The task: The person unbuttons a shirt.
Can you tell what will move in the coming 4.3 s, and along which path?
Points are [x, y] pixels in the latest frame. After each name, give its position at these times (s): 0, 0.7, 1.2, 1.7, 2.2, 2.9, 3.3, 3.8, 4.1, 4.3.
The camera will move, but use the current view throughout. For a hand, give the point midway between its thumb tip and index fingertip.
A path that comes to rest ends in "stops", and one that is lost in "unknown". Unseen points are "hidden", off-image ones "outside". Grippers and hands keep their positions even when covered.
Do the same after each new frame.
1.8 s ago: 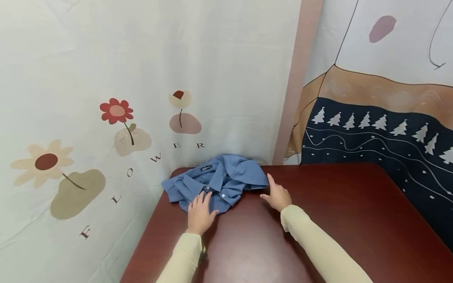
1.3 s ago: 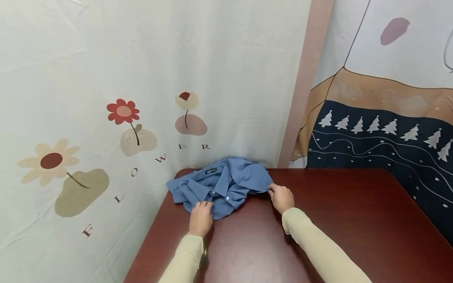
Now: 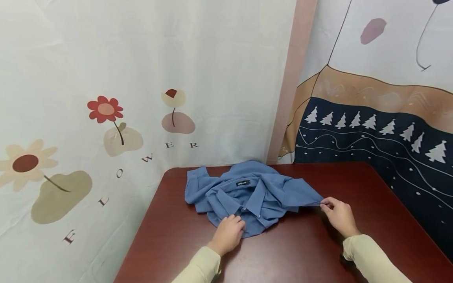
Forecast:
blue button-up shirt: [248, 197] [258, 203] [259, 204] [260, 205] [267, 202] [259, 202] [259, 203] [259, 202] [261, 196] [266, 198]
left hand: [237, 231] [240, 214] [224, 198] [224, 206] [222, 183] [218, 199] [235, 225] [235, 223] [227, 201] [220, 185]
right hand: [315, 205] [318, 193] [277, 192] [287, 203] [310, 173] [296, 196] [295, 213] [296, 210] [302, 192] [307, 179]

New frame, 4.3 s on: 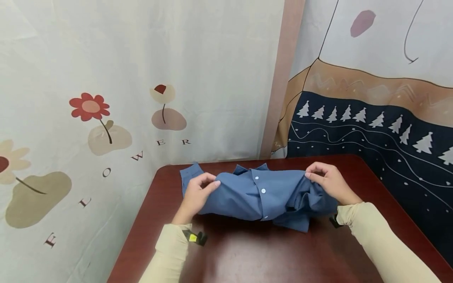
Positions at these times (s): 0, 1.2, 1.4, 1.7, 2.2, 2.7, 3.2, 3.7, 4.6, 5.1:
blue button-up shirt: [260, 195] [256, 205] [257, 206] [258, 207] [256, 183] [258, 178] [262, 181] [258, 192] [260, 191] [261, 190]
left hand: [212, 182] [211, 212] [211, 228] [210, 239] [214, 203] [209, 188] [209, 167] [205, 185] [207, 212] [208, 212]
right hand: [300, 174] [292, 215] [293, 226] [290, 227] [285, 191] [291, 172] [296, 159] [298, 172] [330, 199] [347, 182]

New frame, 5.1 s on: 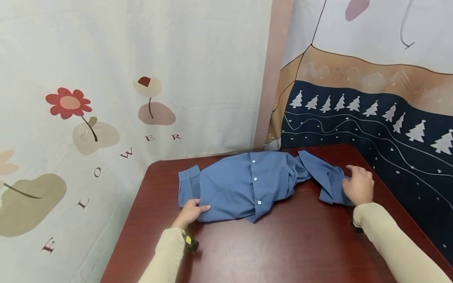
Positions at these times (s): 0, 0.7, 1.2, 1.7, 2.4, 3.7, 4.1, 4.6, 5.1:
blue button-up shirt: [255, 185] [254, 184] [255, 189] [258, 198] stops
left hand: [201, 209] [198, 203] [195, 183] [198, 221] [193, 227] [202, 238] [203, 240] [197, 235] [194, 235]
right hand: [340, 174] [288, 182] [299, 166] [299, 202] [311, 208] [317, 223] stops

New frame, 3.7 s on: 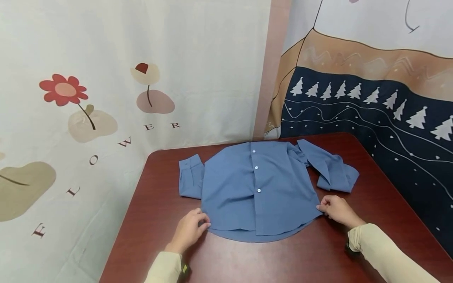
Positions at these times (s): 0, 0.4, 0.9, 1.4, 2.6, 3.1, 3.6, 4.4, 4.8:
left hand: [203, 226] [204, 227] [198, 222] [194, 223] [240, 229] [243, 229] [241, 243] [196, 216] [196, 203]
right hand: [316, 210] [315, 210] [315, 209] [316, 209] [285, 221] unknown

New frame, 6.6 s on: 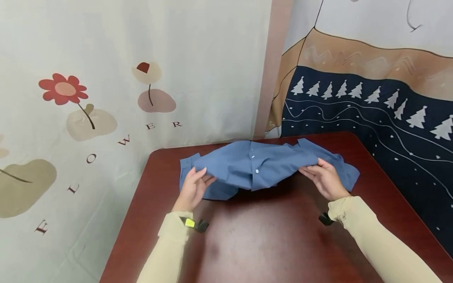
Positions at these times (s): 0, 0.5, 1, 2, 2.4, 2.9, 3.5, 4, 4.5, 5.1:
blue button-up shirt: [258, 167] [257, 179] [258, 183] [259, 192] [260, 194] [261, 197] [263, 206] stops
left hand: [201, 171] [197, 208] [190, 219] [203, 214] [195, 227] [201, 203] [203, 200] [209, 177] [217, 177] [220, 170]
right hand: [299, 165] [305, 194] [318, 201] [309, 196] [313, 204] [302, 193] [303, 183] [292, 160] [289, 166] [282, 161]

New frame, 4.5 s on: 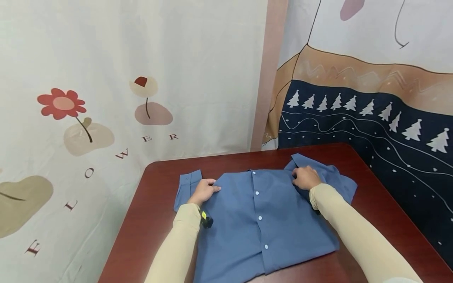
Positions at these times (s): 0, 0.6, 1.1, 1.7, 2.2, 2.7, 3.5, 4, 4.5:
blue button-up shirt: [261, 220] [260, 219] [257, 220] [259, 225] [259, 225] [260, 213] [258, 228] stops
left hand: [214, 189] [216, 182] [211, 201] [210, 197] [219, 195] [216, 178] [216, 197] [220, 199] [222, 209]
right hand: [287, 177] [280, 172] [292, 195] [281, 189] [271, 193] [279, 171] [275, 196] [269, 196] [270, 204]

